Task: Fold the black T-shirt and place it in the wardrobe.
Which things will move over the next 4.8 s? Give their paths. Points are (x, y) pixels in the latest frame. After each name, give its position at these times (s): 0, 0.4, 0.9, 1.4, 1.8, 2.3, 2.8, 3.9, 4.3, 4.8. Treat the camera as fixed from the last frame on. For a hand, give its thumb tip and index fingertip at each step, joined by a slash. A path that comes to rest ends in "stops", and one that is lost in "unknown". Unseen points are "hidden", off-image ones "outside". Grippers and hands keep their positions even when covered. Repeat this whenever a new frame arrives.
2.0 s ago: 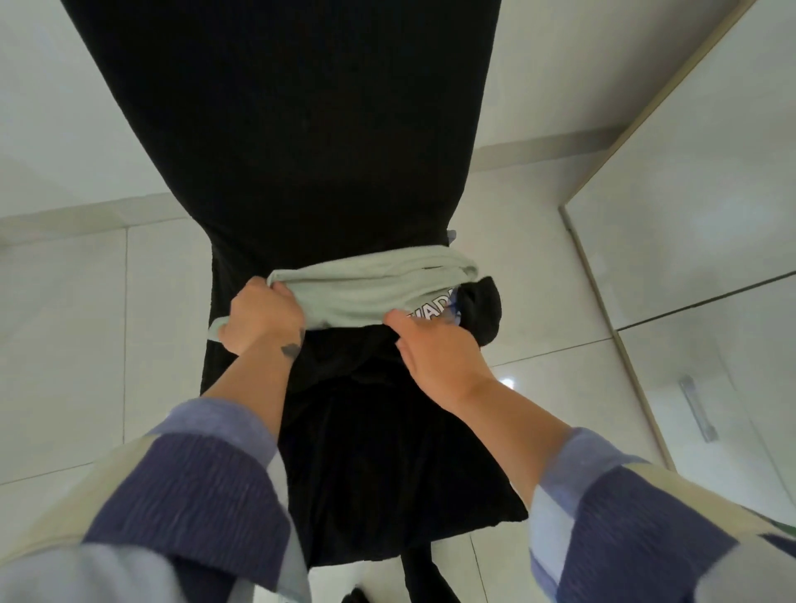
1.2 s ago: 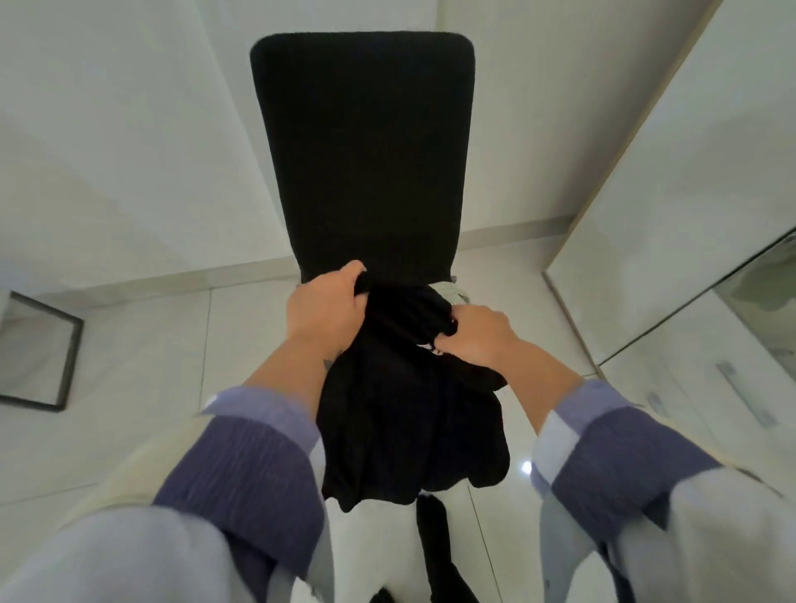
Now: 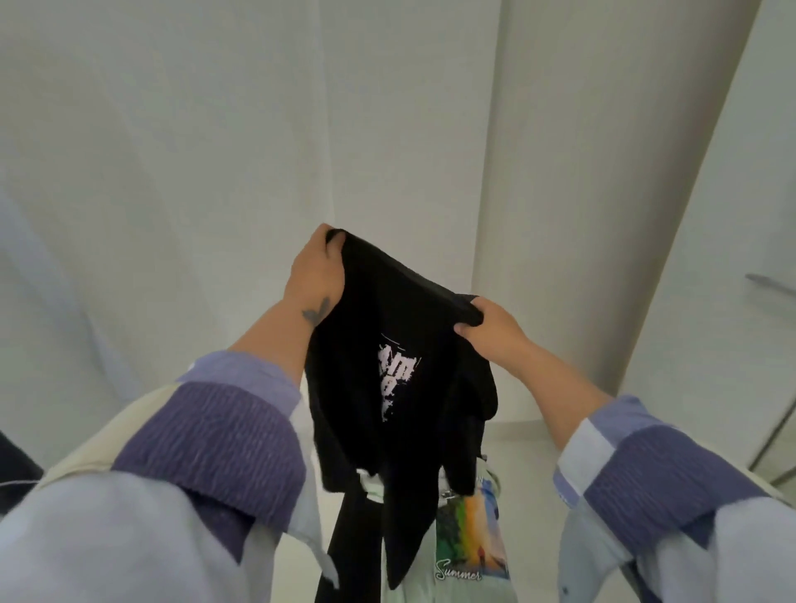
black printed T-shirt: (398, 385) (395, 434) (414, 452) (428, 426) (428, 413) (408, 400) (411, 393) (398, 402) (404, 397) (386, 404)
left hand: (335, 230)/(345, 241) (297, 308)/(307, 292) (399, 380)/(394, 345) (382, 381)/(390, 380) (339, 359)/(339, 367) (294, 282)/(285, 302) (315, 283)/(315, 287) (286, 285)/(280, 282) (302, 244)/(316, 257) (295, 200)/(331, 225)
right hand: (456, 325)/(455, 315) (447, 323)/(445, 308) (411, 303)/(381, 301) (437, 256)/(396, 240) (443, 254)/(410, 238) (474, 242)/(455, 240) (489, 236)/(476, 240) (472, 241)/(456, 238) (504, 258)/(490, 254) (458, 216)/(422, 226)

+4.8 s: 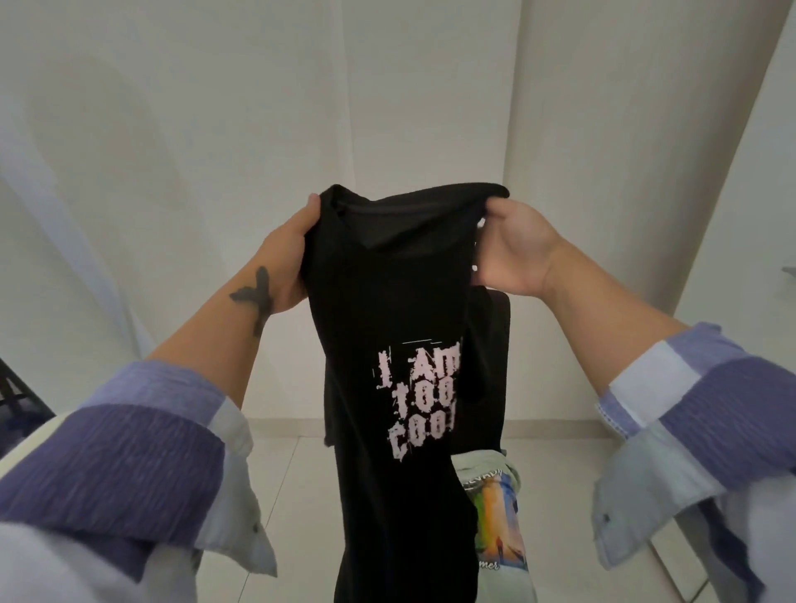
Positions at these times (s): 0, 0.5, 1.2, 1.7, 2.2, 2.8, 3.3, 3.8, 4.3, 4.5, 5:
black printed T-shirt: (404, 385) (418, 384) (430, 355) (443, 582) (428, 551) (431, 554) (430, 551) (431, 544) (429, 540) (430, 549) (429, 550)
left hand: (320, 194)/(353, 217) (334, 237)/(370, 251) (408, 279)/(420, 292) (417, 555)/(427, 573) (397, 488)/(391, 501) (392, 483)/(380, 481) (402, 469)/(398, 462) (415, 463)/(414, 456) (399, 464)/(397, 471) (405, 473)/(397, 474) (413, 477)/(400, 476)
right hand: (473, 207)/(438, 217) (473, 215)/(438, 249) (498, 276)/(462, 283) (501, 540)/(475, 541) (466, 495)/(468, 499) (458, 484)/(460, 478) (438, 473)/(426, 453) (425, 464)/(420, 455) (443, 469)/(442, 470) (424, 472)/(422, 466) (426, 463)/(435, 473)

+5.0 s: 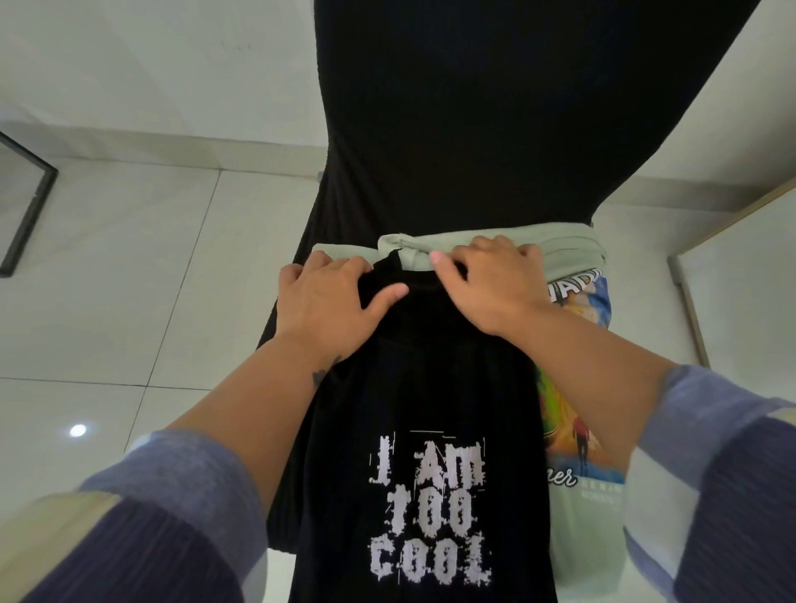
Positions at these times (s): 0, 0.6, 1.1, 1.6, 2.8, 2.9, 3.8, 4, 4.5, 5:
black printed T-shirt: (423, 429) (429, 450) (454, 457) hidden hidden hidden hidden hidden hidden hidden
left hand: (400, 279)/(369, 268) (377, 290)/(375, 264) (338, 363)/(329, 384) unknown
right hand: (437, 248)/(450, 268) (392, 325)/(400, 287) (404, 279)/(402, 249) unknown

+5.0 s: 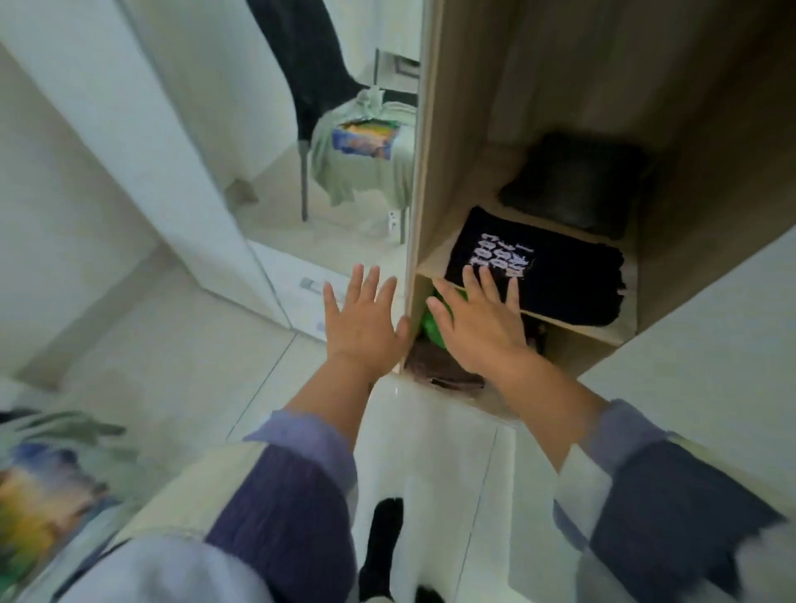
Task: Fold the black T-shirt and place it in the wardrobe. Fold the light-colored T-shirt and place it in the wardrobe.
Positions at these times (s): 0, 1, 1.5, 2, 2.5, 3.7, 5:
light green Nevada T-shirt: (56, 510) (56, 510) (54, 520) (74, 521) outside hidden hidden
left hand: (405, 310)/(391, 269) outside outside outside outside unknown
right hand: (433, 299)/(436, 274) outside (11, 441)/outside (20, 443)/(24, 443) outside unknown

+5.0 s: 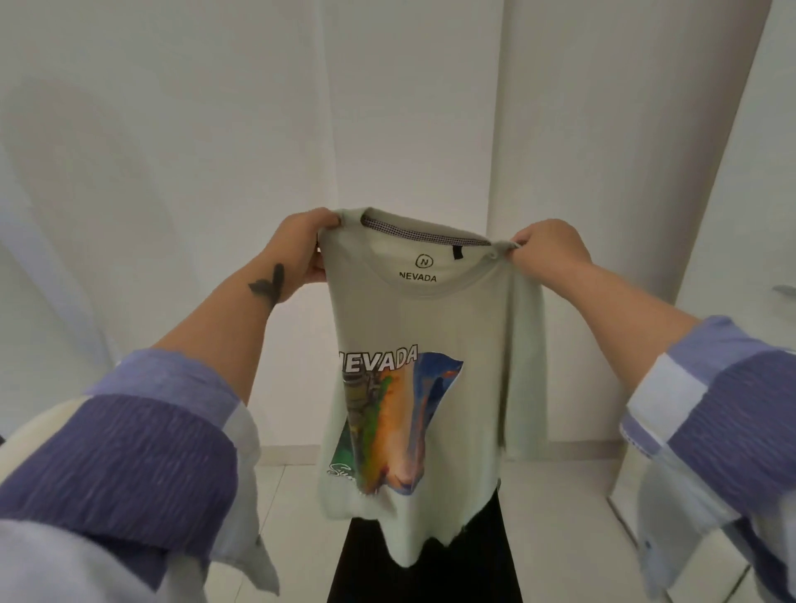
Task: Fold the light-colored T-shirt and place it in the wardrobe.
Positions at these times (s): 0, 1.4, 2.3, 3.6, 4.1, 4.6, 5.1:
light green Nevada T-shirt: (417, 379) (420, 367) outside (432, 579) (436, 584) (434, 590) (450, 514)
left hand: (337, 221)/(355, 230) (408, 293)/(420, 299) outside (399, 504)/(397, 492) (406, 501)/(409, 490) (399, 508)/(390, 499) (419, 530)/(414, 544)
right hand: (520, 252)/(514, 262) (476, 283)/(451, 284) outside (436, 496)/(430, 482) (419, 497)/(414, 493) (406, 511)/(410, 506) (433, 450)/(443, 459)

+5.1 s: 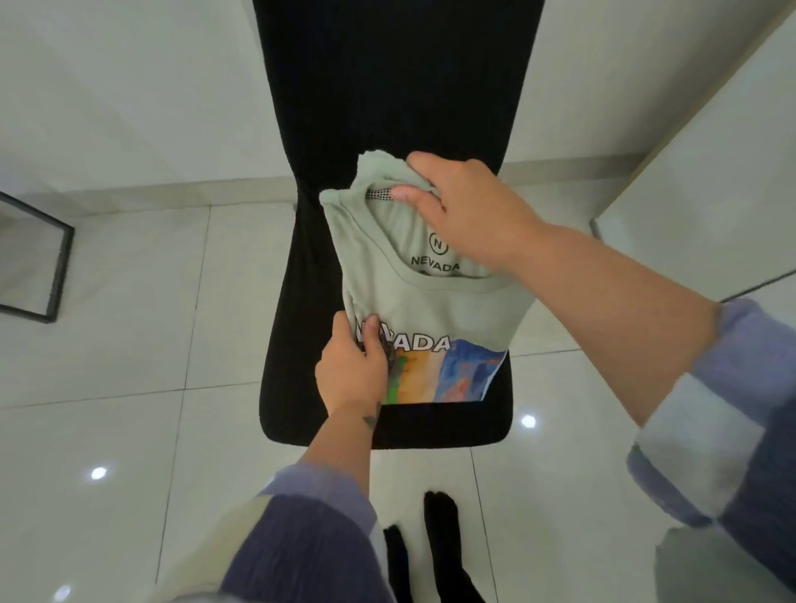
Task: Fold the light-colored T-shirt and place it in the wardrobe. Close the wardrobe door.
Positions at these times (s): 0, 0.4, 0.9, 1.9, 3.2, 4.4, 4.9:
light green Nevada T-shirt: (423, 298) outside hidden outside outside hidden hidden
left hand: (373, 319)/(366, 335) (434, 133)/(373, 154) outside outside outside unknown

